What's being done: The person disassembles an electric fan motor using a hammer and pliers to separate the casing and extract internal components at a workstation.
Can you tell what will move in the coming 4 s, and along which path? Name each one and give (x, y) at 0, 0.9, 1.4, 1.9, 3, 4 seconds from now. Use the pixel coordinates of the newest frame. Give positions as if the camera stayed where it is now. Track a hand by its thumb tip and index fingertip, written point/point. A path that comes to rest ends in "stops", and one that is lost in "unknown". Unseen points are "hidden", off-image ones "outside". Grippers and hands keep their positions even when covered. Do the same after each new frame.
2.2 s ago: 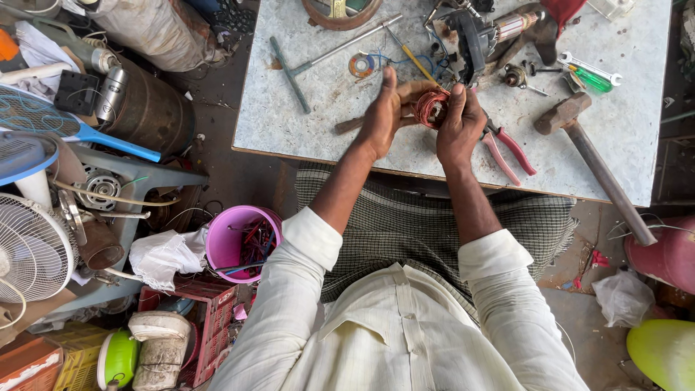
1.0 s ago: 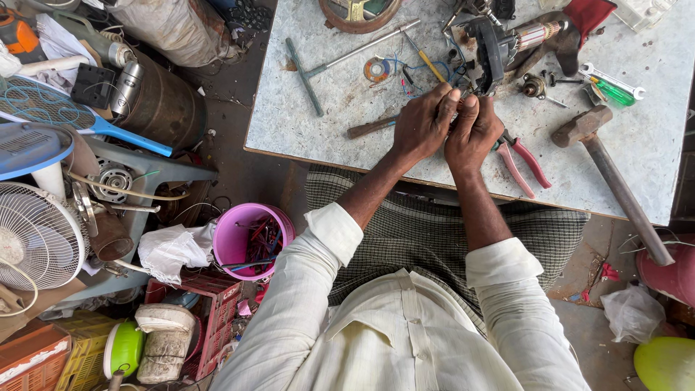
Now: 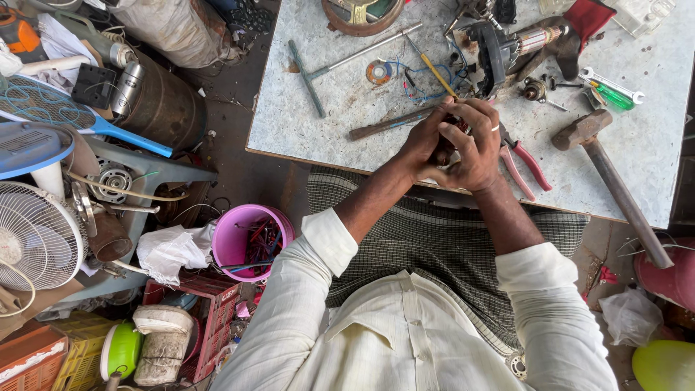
copper wire coil: (451, 139) (462, 140) (468, 141) (470, 149) (447, 120) outside
left hand: (446, 98)/(465, 120) (447, 107)/(465, 133) (452, 115)/(463, 121) (461, 123)/(465, 125) (431, 96)/(430, 114) (483, 260)/(481, 244)
right hand: (412, 178)/(442, 124) (474, 142)/(460, 133) (527, 120)/(493, 114) (543, 120)/(498, 123) (456, 118)/(451, 106) outside

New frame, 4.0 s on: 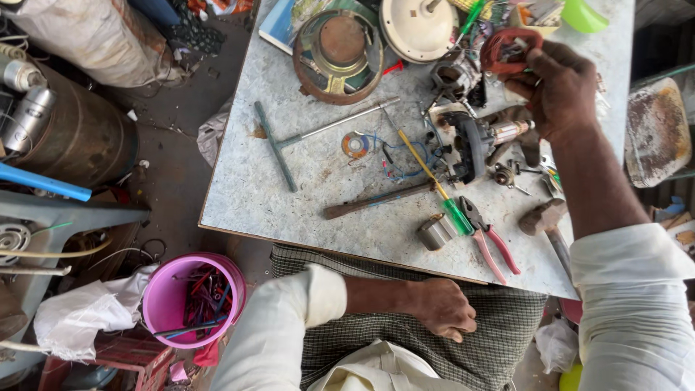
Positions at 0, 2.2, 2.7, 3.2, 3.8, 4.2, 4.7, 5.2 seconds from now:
left hand: (455, 348)/(452, 328) (275, 161)/(258, 146) (277, 165)/(261, 149) (274, 163)/(257, 149) (279, 178)/(265, 164) (274, 175)/(260, 166) stops

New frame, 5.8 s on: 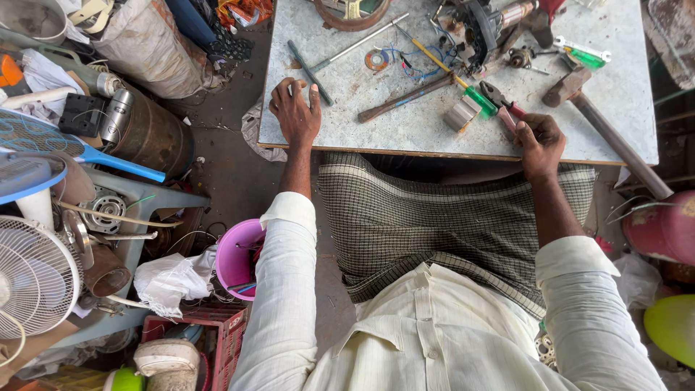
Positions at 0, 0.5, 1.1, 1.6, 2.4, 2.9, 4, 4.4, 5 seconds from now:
steel stator core: (462, 113) (462, 113) (462, 113) (462, 113) (462, 113) (462, 113) (445, 78) (308, 126) (260, 132)
left hand: (314, 87)/(304, 86) (312, 86)/(305, 85) (314, 84)/(307, 84) (314, 82)/(303, 84) (313, 74)/(305, 77) (420, 101)/(419, 69) (445, 119)/(419, 79) (325, 163)/(300, 135) (287, 220)/(286, 231)
right hand: (520, 122)/(523, 121) (522, 122)/(526, 121) (524, 124)/(526, 122) (519, 120)/(522, 117) (525, 107)/(528, 108) (535, 104)/(538, 102) (535, 111)/(535, 109) (527, 111)/(528, 109) (338, 148)/(339, 142)

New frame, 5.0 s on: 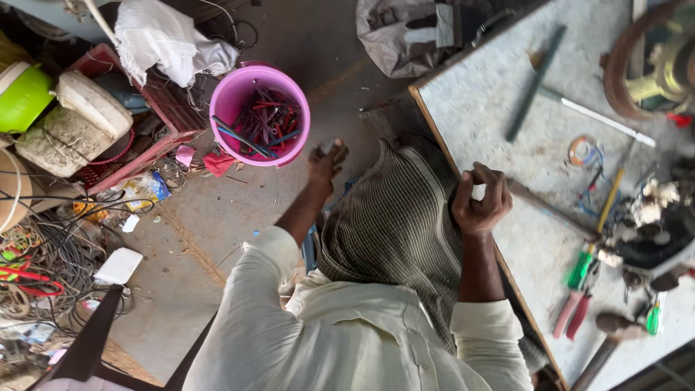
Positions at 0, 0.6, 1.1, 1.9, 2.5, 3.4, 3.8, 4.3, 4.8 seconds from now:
steel stator core: (438, 99) (388, 27) outside hidden hidden hidden hidden hidden hidden
black motor housing with armature: (657, 234) (657, 234) (657, 234) (657, 234) (657, 234) outside outside (693, 209) (678, 206)
small gear and bearing assembly: (633, 280) (633, 280) (633, 280) (633, 280) (633, 280) (633, 280) (633, 280) (633, 280) (678, 257)
left hand: (339, 140)/(326, 141) (389, 36)/(362, 50) (332, 149)/(326, 147) (326, 150)/(327, 145) (532, 198)/(526, 173) outside outside outside (598, 270)/(596, 250)
right hand: (471, 175)/(477, 170) (465, 167)/(473, 162) (461, 165)/(468, 160) (475, 200)/(486, 191) (617, 317)/(665, 332) (630, 319)/(669, 332) (621, 310)/(652, 322) (618, 309)/(647, 319) (664, 274)/outside

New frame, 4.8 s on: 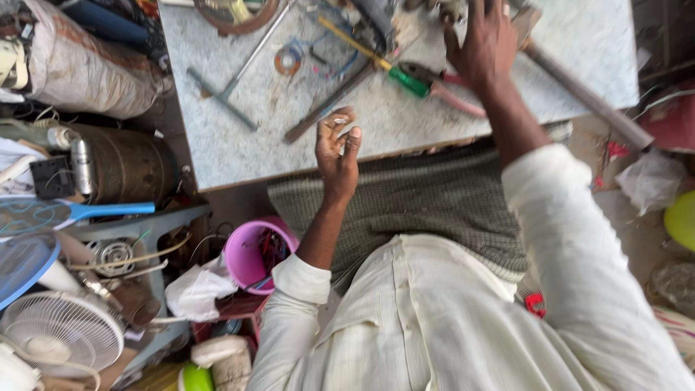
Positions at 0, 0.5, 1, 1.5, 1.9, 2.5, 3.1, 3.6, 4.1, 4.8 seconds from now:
small gear and bearing assembly: (452, 11) (416, 87) (401, 129) (401, 130) (403, 128) (386, 123) (383, 117) stops
rusty chisel with blue paint: (330, 102) (330, 102) (330, 102) (330, 102) (330, 102) (330, 102) (330, 102) (367, 68) (428, 73) (338, 102)
left hand: (356, 131)/(347, 121) (382, 147)/(364, 127) (407, 147)/(395, 116) (396, 141)/(399, 119) (388, 132)/(402, 130) (398, 130)/(381, 112) (384, 129)/(361, 104) (337, 95)/(331, 82) (355, 87)/(336, 85) (319, 116)/(310, 98)
right hand: (451, 37)/(471, 8) (419, 97)/(427, 80) (402, 135)/(420, 111) (398, 147)/(415, 116) (400, 146)/(409, 109) (421, 140)/(446, 92) (446, 109)/(467, 80) (449, 100)/(462, 73) (448, 96)/(470, 64) (387, 126)/(396, 91)

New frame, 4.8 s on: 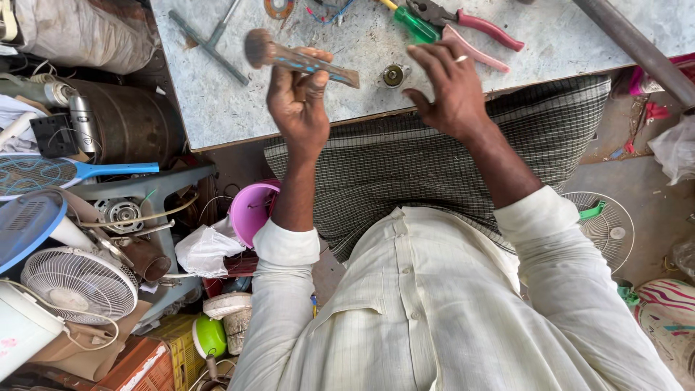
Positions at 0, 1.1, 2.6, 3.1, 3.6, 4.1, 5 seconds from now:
small gear and bearing assembly: (393, 76) (397, 75) (379, 56) (386, 58) (397, 59) (403, 59) (403, 57)
rusty chisel with blue paint: (302, 61) (315, 76) (303, 77) (250, 73) (298, 65) (325, 50) (331, 46)
left hand: (322, 73)/(312, 50) (352, 81)/(338, 62) (339, 76)/(331, 60) (287, 74)/(276, 60) (337, 69)/(329, 52) (361, 58)/(354, 36) (369, 59)/(359, 35)
right hand: (407, 84)/(420, 40) (396, 92)/(397, 43) (454, 51)/(456, 23) (398, 61)/(386, 46) (408, 57)/(411, 40) (414, 59)/(415, 43) (414, 62)/(414, 44)

